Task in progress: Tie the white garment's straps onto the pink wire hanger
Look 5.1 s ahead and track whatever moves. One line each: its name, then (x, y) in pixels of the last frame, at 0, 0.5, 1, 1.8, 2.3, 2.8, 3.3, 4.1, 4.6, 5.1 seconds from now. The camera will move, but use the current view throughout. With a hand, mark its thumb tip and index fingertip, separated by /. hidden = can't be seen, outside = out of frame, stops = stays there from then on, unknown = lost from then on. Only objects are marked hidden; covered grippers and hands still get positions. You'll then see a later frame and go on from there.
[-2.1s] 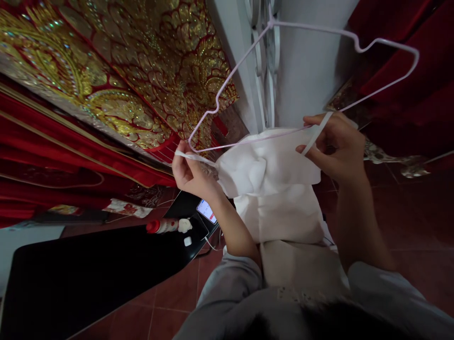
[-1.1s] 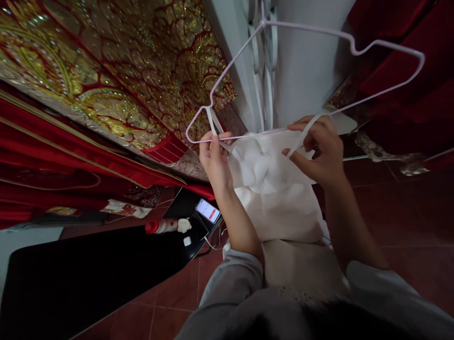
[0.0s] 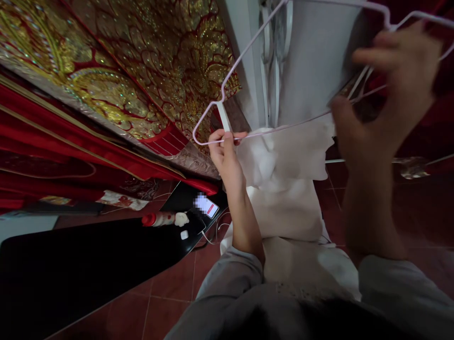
pink wire hanger: (312, 64) (290, 74) (297, 72) (289, 72) (291, 71) (292, 70) (292, 70) (304, 68) (298, 70) (298, 69)
left hand: (225, 129)/(225, 134) (231, 141)/(239, 147) (189, 134)/(181, 126) (231, 130)/(239, 138) (228, 133)/(238, 140) (230, 133)/(240, 141) (198, 156)/(199, 147) (228, 113)/(215, 116) (219, 128)/(211, 125) (217, 124)/(219, 129)
right hand: (326, 106)/(339, 63) (277, 147)/(276, 126) (283, 144)/(282, 127) (325, 120)/(330, 113) (348, 83)/(357, 67) unknown

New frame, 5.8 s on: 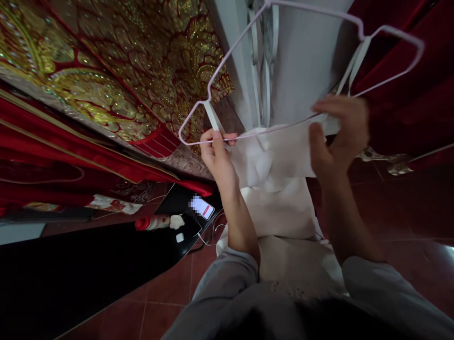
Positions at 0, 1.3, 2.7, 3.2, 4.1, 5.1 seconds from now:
pink wire hanger: (291, 70) (272, 75) (273, 73) (271, 75) (278, 73) (281, 73)
left hand: (214, 129)/(217, 134) (216, 130)/(224, 128) (221, 127)/(231, 138) (220, 127)/(232, 137) (183, 153)/(184, 142) (201, 123)/(206, 127)
right hand: (313, 125)/(311, 108) (283, 141)/(280, 142) (357, 63)/(392, 20) (341, 91)/(384, 27) (289, 137)/(309, 98) (279, 142)/(298, 104)

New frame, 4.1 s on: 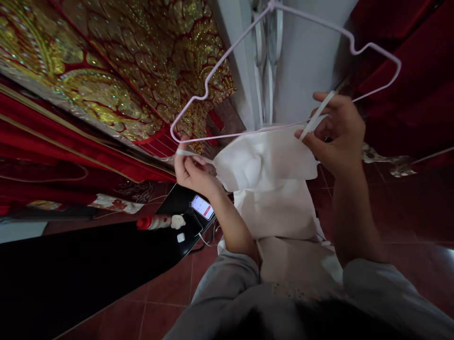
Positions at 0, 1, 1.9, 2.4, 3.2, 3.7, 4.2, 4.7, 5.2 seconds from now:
pink wire hanger: (282, 74) (285, 73) (292, 68) (278, 74) (276, 73) (279, 74) (286, 71) (291, 70) (291, 70)
left hand: (186, 153)/(187, 141) (205, 122)/(209, 126) (210, 129)/(215, 135) (220, 137)/(229, 140) (217, 132)/(228, 137) (219, 133)/(228, 140) (223, 134)/(232, 139) (195, 154)/(194, 146) (222, 113)/(214, 111)
right hand: (292, 137)/(313, 99) (282, 142)/(302, 104) (312, 119)/(315, 100) (281, 146)/(280, 129) (301, 141)/(308, 120) (317, 112)/(321, 86) (325, 101)/(352, 45) (296, 156)/(328, 101) (295, 150)/(327, 104)

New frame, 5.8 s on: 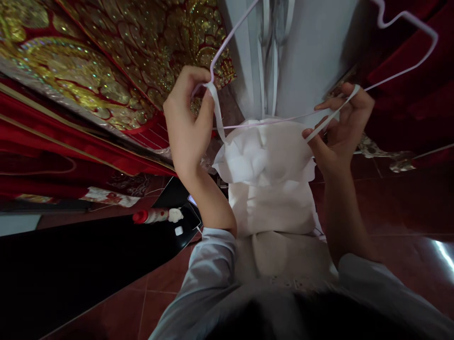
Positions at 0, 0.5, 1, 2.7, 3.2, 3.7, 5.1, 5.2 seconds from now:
pink wire hanger: (302, 55) (297, 52) (287, 54) (276, 56) (290, 53) (301, 49) (297, 49) (296, 51)
left hand: (226, 101)/(215, 84) (206, 120)/(210, 119) (203, 121)/(205, 120) (204, 122)/(204, 123) (209, 119)/(209, 125) (213, 120)/(212, 125) (218, 120)/(232, 127) (218, 121)/(231, 127)
right hand: (307, 139)/(348, 91) (314, 134)/(372, 72) (352, 52)/(373, 34) (345, 86)/(365, 76) unknown

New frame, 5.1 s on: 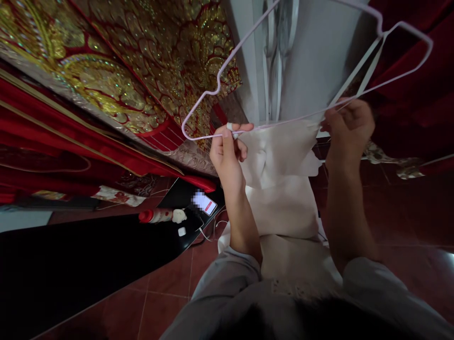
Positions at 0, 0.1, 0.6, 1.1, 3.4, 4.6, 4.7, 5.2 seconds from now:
left hand: (224, 125)/(237, 132) (224, 126)/(237, 132) (221, 124)/(230, 133) (224, 125)/(234, 133) (210, 121)/(210, 129) (217, 124)/(232, 129) (217, 124)/(229, 129) (217, 123)/(225, 132)
right hand: (322, 116)/(330, 110) (322, 114)/(323, 118) (359, 101)/(353, 80) outside (334, 105)/(344, 68) (307, 135)/(319, 111) (350, 121)/(373, 101) (367, 95)/(388, 44)

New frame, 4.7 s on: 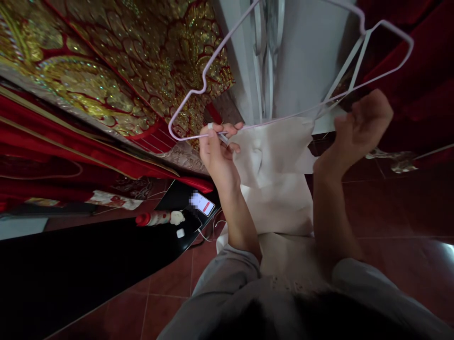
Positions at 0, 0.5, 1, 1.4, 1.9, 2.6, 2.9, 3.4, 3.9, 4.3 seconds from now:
pink wire hanger: (284, 60) (281, 61) (293, 56) (297, 56) (291, 58) (297, 59) (296, 59) (288, 59) (294, 59) (292, 61)
left hand: (209, 124)/(222, 129) (208, 123)/(218, 132) (218, 126)/(225, 127) (193, 144)/(188, 133) (176, 131)/(171, 113) (180, 103)/(194, 118) (197, 125)/(205, 129) (191, 124)/(199, 133) (196, 127)/(206, 133) (222, 137)/(232, 146)
right hand: (342, 118)/(364, 97) (358, 91)/(378, 38) (402, 103)/(433, 56) (305, 135)/(316, 110) (300, 136)/(312, 108) (291, 142)/(303, 112) (331, 114)/(359, 85) (342, 79)/(374, 33) (288, 146)/(282, 113) (276, 150)/(274, 125)

